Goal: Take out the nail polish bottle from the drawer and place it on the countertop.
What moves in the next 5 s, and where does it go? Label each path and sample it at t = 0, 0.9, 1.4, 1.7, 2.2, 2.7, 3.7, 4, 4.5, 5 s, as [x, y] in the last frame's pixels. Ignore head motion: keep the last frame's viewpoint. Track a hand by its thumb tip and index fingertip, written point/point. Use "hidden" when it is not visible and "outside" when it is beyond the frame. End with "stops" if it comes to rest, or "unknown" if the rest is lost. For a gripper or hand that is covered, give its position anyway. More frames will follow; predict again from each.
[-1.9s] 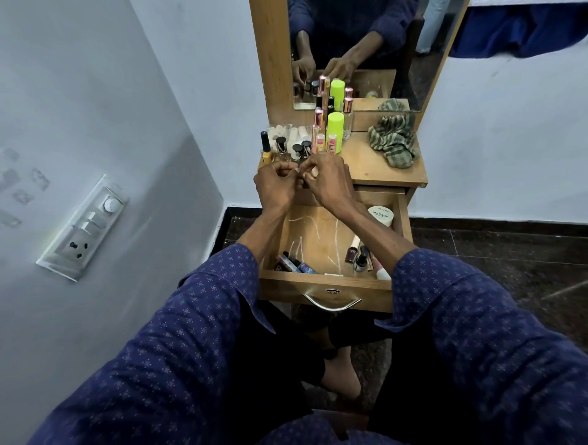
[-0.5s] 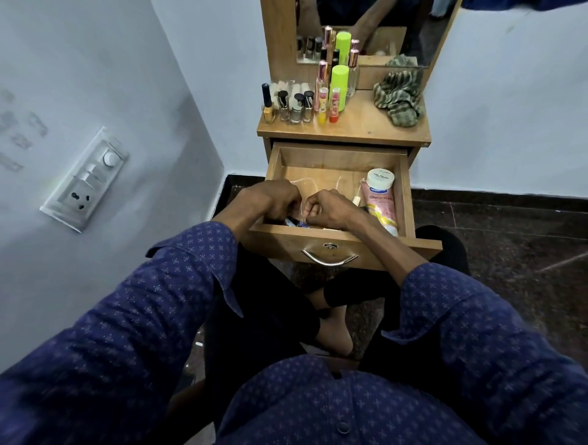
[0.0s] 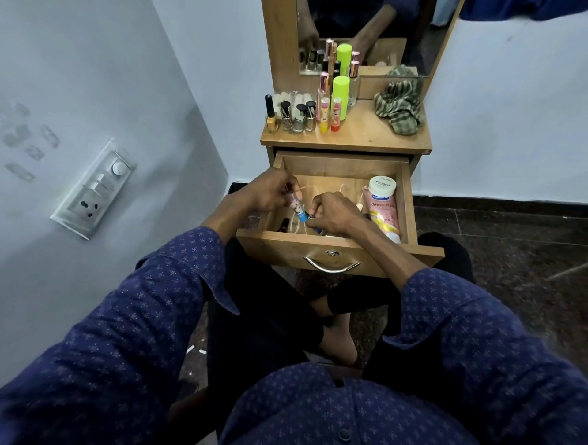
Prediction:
blue-capped lip balm tube: [299, 210] [285, 121] [284, 120] [282, 120] [284, 125] stops
blue nail polish bottle: [311, 218] [309, 127] [296, 127] stops
black nail polish bottle: [284, 226] [284, 226] [284, 226] [284, 226] [284, 226] [301, 222] [334, 215] [333, 215] [332, 190] [313, 125]
clear nail polish bottle with black cap: [361, 225] [361, 225] [361, 225] [361, 225] [361, 225] [361, 225] [361, 225] [360, 226] [350, 198] [328, 130]
left hand: [290, 205]/[295, 198] [288, 124]/[273, 104] [286, 123]/[282, 110] [287, 125]/[283, 106] [292, 189]/[294, 186] [291, 209]/[283, 207] [332, 201]/[334, 201] [333, 205]/[337, 200] [336, 185]/[339, 176] [314, 120]/[317, 113]
right hand: [308, 226]/[313, 219] [311, 130]/[315, 122] [298, 128]/[302, 118] [298, 131]/[303, 116] [303, 201]/[304, 202] [298, 233]/[295, 235] [350, 205]/[363, 210] [359, 233]/[358, 225] [350, 199]/[354, 187] [328, 127]/[332, 116]

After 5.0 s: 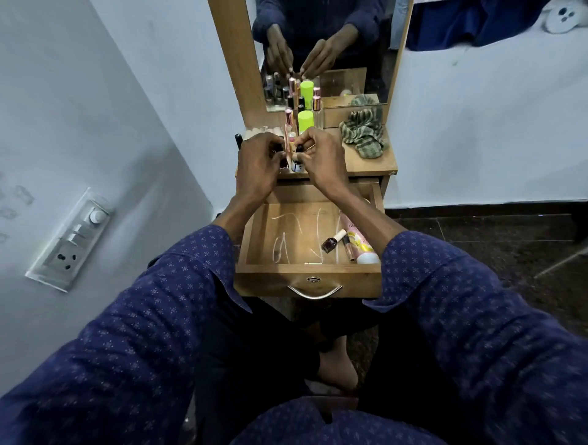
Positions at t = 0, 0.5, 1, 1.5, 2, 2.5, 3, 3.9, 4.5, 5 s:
dark nail polish bottle with white cap: [333, 241] [333, 241] [333, 241] [335, 239] [325, 218] [324, 214] [324, 214] [315, 159] [308, 152] [311, 155]
amber nail polish bottle with black cap: [350, 250] [350, 250] [350, 250] [350, 250] [350, 250] [347, 245] [345, 243] [325, 144] [317, 145] [316, 144]
left hand: [282, 154]/[284, 148] [282, 155]/[287, 147] [338, 211]/[327, 207] [335, 246]/[326, 237] [326, 227]/[320, 222] [326, 222]/[321, 217] [327, 223]/[322, 217] [317, 166]/[307, 162] [310, 160]/[303, 155] [313, 164]/[304, 158]
right hand: [296, 159]/[299, 149] [295, 157]/[297, 143] [347, 180]/[342, 184] [359, 192]/[348, 199] [341, 236]/[350, 226] [351, 260]/[349, 230] [349, 259]/[341, 239] [322, 150]/[324, 140] [321, 146]/[319, 135] [319, 149]/[319, 137]

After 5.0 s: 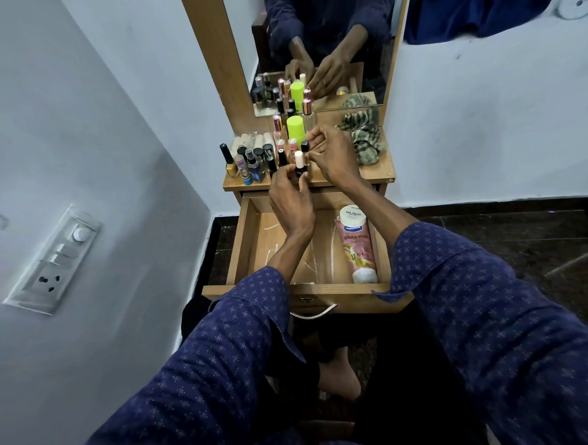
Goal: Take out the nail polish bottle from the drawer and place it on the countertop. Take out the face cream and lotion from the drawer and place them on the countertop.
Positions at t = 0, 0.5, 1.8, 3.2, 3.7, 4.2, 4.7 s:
white face cream jar: [352, 217] [352, 217] [340, 209] [321, 150] stops
pink Vaseline lotion tube: [357, 250] [357, 250] [357, 250] [357, 250] [360, 250] [349, 233] [334, 162]
left hand: [304, 174]/[295, 167] [322, 197]/[311, 191] [346, 221]/[331, 203] [344, 240]/[343, 224] [347, 229]/[344, 218] [326, 206]/[330, 192] [290, 177]/[288, 171]
right hand: [311, 157]/[310, 144] [329, 170]/[332, 160] [353, 207]/[358, 205] [367, 206]/[359, 205] [371, 209]/[362, 210] [351, 205]/[357, 207] [329, 161]/[342, 147]

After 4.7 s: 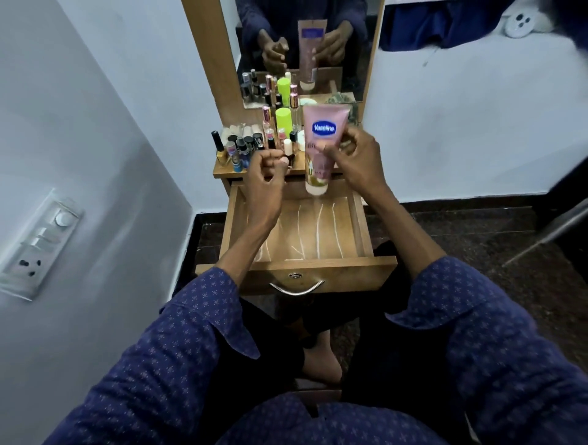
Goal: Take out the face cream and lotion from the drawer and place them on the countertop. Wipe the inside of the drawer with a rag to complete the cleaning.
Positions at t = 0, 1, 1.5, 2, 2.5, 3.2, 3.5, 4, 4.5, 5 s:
pink Vaseline lotion tube: [322, 147] [310, 121] stops
green striped rag: [349, 134] [349, 134] [338, 129] [317, 189] [276, 207] [264, 234] [270, 241] [281, 224] [303, 217] [303, 208]
left hand: [283, 160]/[280, 155] [301, 213]/[289, 191] [297, 213]/[286, 197] [253, 219]/[240, 197] [248, 224]/[235, 196] [238, 232]/[235, 199] [239, 229]/[236, 198] stops
right hand: [319, 146]/[330, 134] [336, 154]/[327, 139] [347, 144]/[341, 132] [319, 201]/[325, 186] [282, 214]/[293, 211] [268, 233]/[258, 226] [269, 241]/[260, 234] [292, 224]/[285, 218] [307, 210]/[306, 205] [313, 210]/[306, 197]

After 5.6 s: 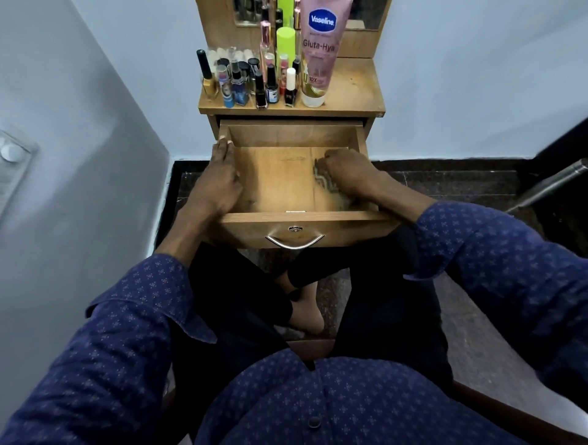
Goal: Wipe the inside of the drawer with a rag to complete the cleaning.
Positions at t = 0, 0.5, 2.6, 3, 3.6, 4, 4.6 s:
green striped rag: [326, 179] [300, 207] hidden [263, 208] [288, 204] [342, 206] [345, 204]
left hand: [234, 174]/[228, 142] [230, 164]/[225, 157] [209, 140]/[230, 165] [210, 141]/[227, 171] [239, 158]/[231, 157] [254, 167]/[231, 148] [249, 165]/[229, 149]
right hand: [331, 173]/[329, 172] [307, 204]/[308, 217] unknown

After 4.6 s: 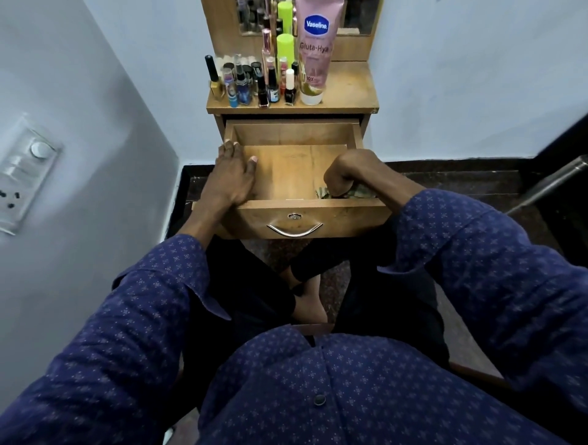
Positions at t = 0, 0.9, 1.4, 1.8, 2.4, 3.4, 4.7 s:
green striped rag: [342, 192] [329, 193] [307, 192] [305, 192] [301, 194] [218, 146] [240, 135]
left hand: [253, 157]/[234, 144] [250, 155]/[235, 144] [251, 156]/[235, 145] [252, 157]/[235, 146] [243, 149]/[236, 144] [189, 124]/[220, 133] [232, 133]/[229, 133]
right hand: [347, 183]/[350, 189] [342, 183]/[345, 190] [309, 183]/[297, 191] [311, 185]/[308, 193] [300, 186]/[297, 191] [239, 153]/[228, 148] [242, 132]/[238, 139]

